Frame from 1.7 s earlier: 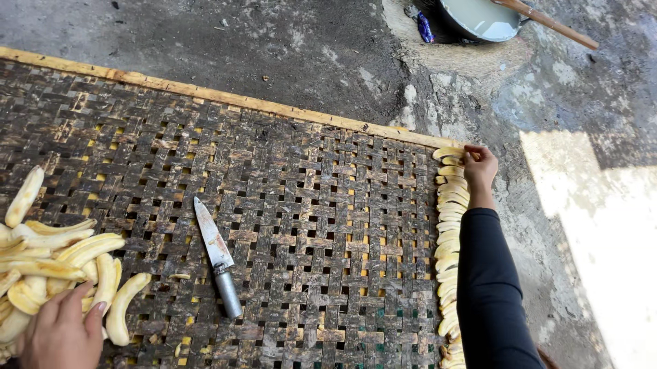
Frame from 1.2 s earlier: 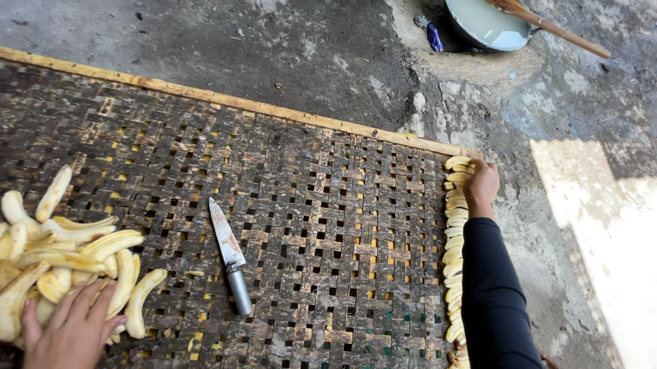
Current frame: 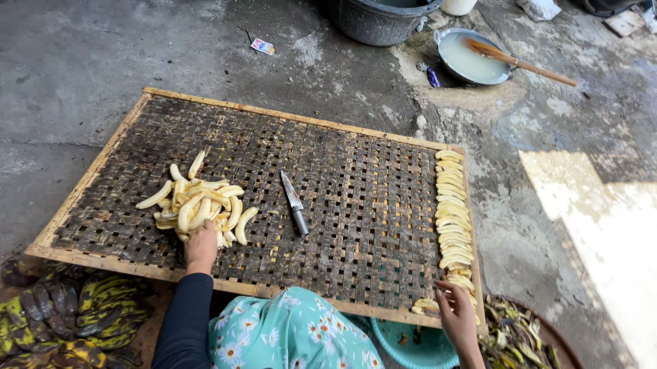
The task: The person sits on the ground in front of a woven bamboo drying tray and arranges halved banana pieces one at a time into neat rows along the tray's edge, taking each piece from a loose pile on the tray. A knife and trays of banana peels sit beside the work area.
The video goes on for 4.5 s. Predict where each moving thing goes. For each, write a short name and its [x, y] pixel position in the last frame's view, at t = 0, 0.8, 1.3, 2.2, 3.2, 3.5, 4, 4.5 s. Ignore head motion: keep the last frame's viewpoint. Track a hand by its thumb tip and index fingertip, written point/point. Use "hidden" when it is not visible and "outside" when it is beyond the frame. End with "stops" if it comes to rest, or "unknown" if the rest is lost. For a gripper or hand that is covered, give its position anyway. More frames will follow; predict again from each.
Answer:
halved banana piece: [427, 303] [401, 270] [427, 289] [421, 298] stops
curved banana half: [242, 222] [242, 222] [242, 222] [242, 222] [241, 237] [253, 243] [355, 273] [355, 277]
left hand: [209, 228]/[207, 222] [393, 275]/[408, 260] [314, 214]/[308, 195] [228, 193]/[220, 187] [159, 208]/[160, 200] [161, 209]/[161, 203] [167, 215]/[170, 207] [170, 217]/[171, 214]
right hand: [438, 293]/[437, 284] [417, 273]/[410, 265] [436, 283]/[435, 279] [430, 291]/[429, 286] [248, 238]/[239, 221] [265, 243]/[261, 233] [370, 276]/[372, 268] [447, 300]/[456, 293]

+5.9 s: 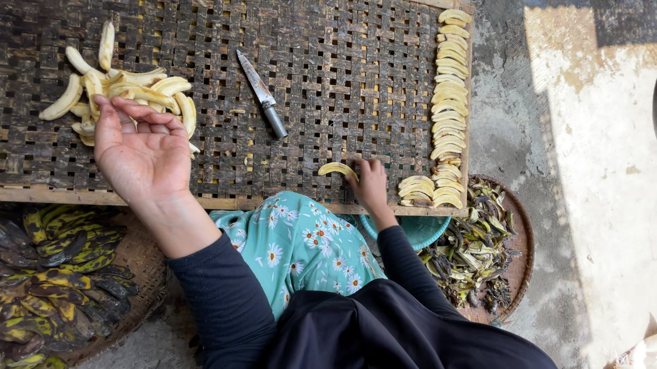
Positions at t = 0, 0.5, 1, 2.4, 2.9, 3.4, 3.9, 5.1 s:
curved banana half: [338, 168] [338, 168] [375, 167] [417, 166] [417, 166] [417, 166] [417, 166] hidden
handful of banana halves: hidden hidden hidden [192, 104] [132, 76] [220, 84] [335, 152] [335, 152]
handful of banana halves: hidden hidden hidden hidden [73, 119] [104, 96] [262, 51] [361, 145]
left hand: [99, 105]/[100, 95] [76, 116]/[77, 105] [83, 114]/[82, 104] [132, 104]/[93, 82] [80, 114]/[46, 110] [126, 96]/[104, 87] [272, 62]/[270, 50] [372, 148]/[367, 135]
right hand: [350, 176]/[360, 163] [365, 170]/[374, 156] [385, 162]/[380, 157] [196, 105]/[207, 102] [127, 85]/[120, 51] [227, 94]/[229, 75] [345, 135]/[351, 131] [401, 165]/[409, 145]

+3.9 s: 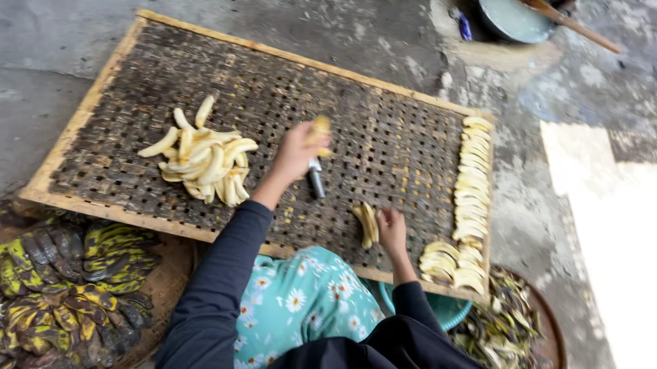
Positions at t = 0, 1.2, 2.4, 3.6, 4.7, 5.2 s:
handful of banana halves: [366, 223] [366, 223] [362, 224] [363, 218] [395, 228] [396, 230]
handful of banana halves: [320, 134] [388, 220] [370, 227] hidden hidden hidden
halved banana piece: hidden hidden [417, 215] [464, 232] stops
halved banana piece: hidden hidden hidden [401, 219] [436, 223] [442, 223]
left hand: [327, 143]/[326, 134] [398, 224]/[394, 212] [368, 225]/[346, 219] [362, 229]/[350, 216] [400, 225]/[397, 221] [391, 214]/[394, 213]
right hand: [375, 210]/[380, 207] [425, 245]/[433, 226] [392, 211]/[395, 206] [409, 215]/[406, 210] [432, 211]/[432, 206] [440, 204]/[441, 200]

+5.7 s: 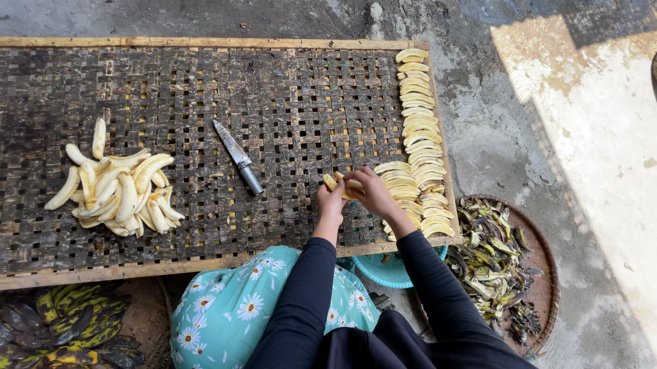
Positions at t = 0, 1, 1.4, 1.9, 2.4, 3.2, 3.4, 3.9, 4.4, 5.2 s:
halved banana piece: [350, 188] [387, 158] hidden hidden hidden hidden hidden hidden hidden hidden
halved banana piece: [331, 182] [349, 189] [360, 165] [383, 150] stops
handful of banana halves: hidden hidden hidden hidden [152, 198] [170, 186] [181, 176] [218, 154] [256, 165] [272, 175]
left hand: [343, 175]/[341, 175] [345, 177]/[343, 170] [337, 170]/[322, 162] [288, 119]/[275, 101] [224, 126]/[218, 112] [211, 127]/[212, 115] [169, 124]/[171, 112] [192, 140]/[219, 137] [246, 137]/[259, 139] [259, 147]/[268, 153]
right hand: [347, 192]/[344, 177] [374, 154]/[373, 143] [365, 151]/[364, 147] [286, 160]/[288, 145] [130, 204]/[141, 177] [160, 187]/[158, 166] [171, 181]/[164, 167] [204, 168]/[200, 150] [247, 158]/[258, 150] [384, 131]/[384, 127]

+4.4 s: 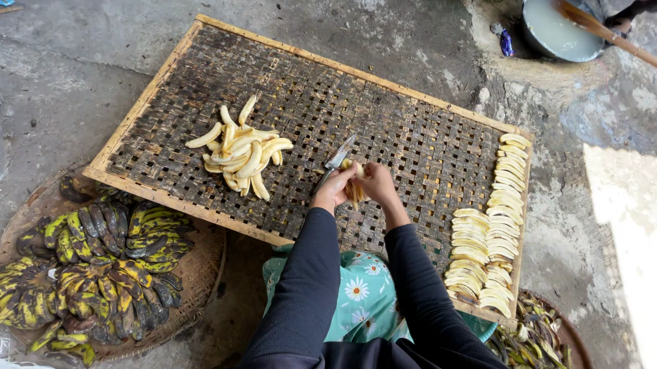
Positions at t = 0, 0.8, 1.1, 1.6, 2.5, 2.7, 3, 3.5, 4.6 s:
handful of banana halves: [353, 182] [358, 196] [368, 196] [360, 182] [383, 181] [395, 183] [392, 188] [390, 197] [387, 189]
halved banana piece: hidden [477, 203] [494, 200] stops
left hand: [357, 157]/[363, 163] [359, 169]/[362, 177] [369, 171]/[372, 178] [366, 163]/[364, 164] [384, 163]/[389, 161] [397, 170]/[401, 165] [406, 189]/[405, 173] [401, 204]/[402, 188] [400, 193]/[394, 175]
right hand: [349, 174]/[359, 171] [468, 199]/[469, 195] [398, 207]/[398, 188] [387, 198]/[389, 194] [460, 185]/[459, 183] [420, 174]/[413, 168] [406, 168]/[400, 165] [434, 171]/[433, 171] [457, 201]/[460, 193]

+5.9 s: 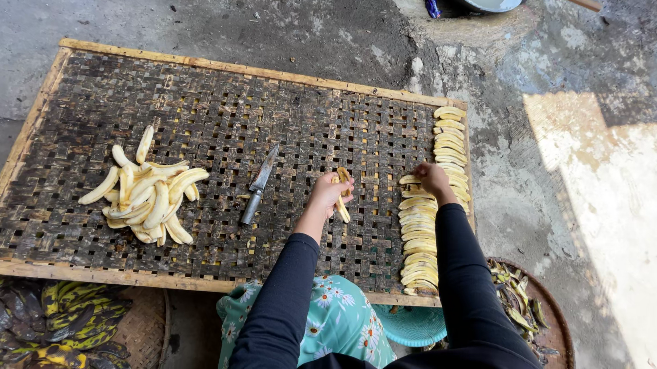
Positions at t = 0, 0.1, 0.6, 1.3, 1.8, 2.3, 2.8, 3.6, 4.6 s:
handful of banana halves: [342, 192] [343, 193] [348, 212] hidden hidden hidden hidden hidden hidden
short banana piece: [344, 175] [347, 177] [384, 201] [400, 291] [394, 291] stops
halved banana piece: hidden hidden [351, 218] [351, 221] [379, 238] [413, 195] [404, 166] [405, 172] [405, 172]
left hand: [350, 182]/[350, 176] [353, 186]/[353, 178] [359, 192]/[353, 183] [341, 193]/[338, 185] [380, 214]/[381, 196] [368, 186]/[363, 173] [303, 158]/[302, 150] [245, 148]/[243, 139] [287, 145]/[291, 144]
right hand: [414, 170]/[409, 166] [405, 170]/[405, 165] [392, 186]/[384, 180] [400, 289]/[399, 279] [394, 267]/[397, 255] [395, 183]/[394, 178] [404, 153]/[405, 149] [268, 169]/[264, 155] [294, 152]/[291, 141]

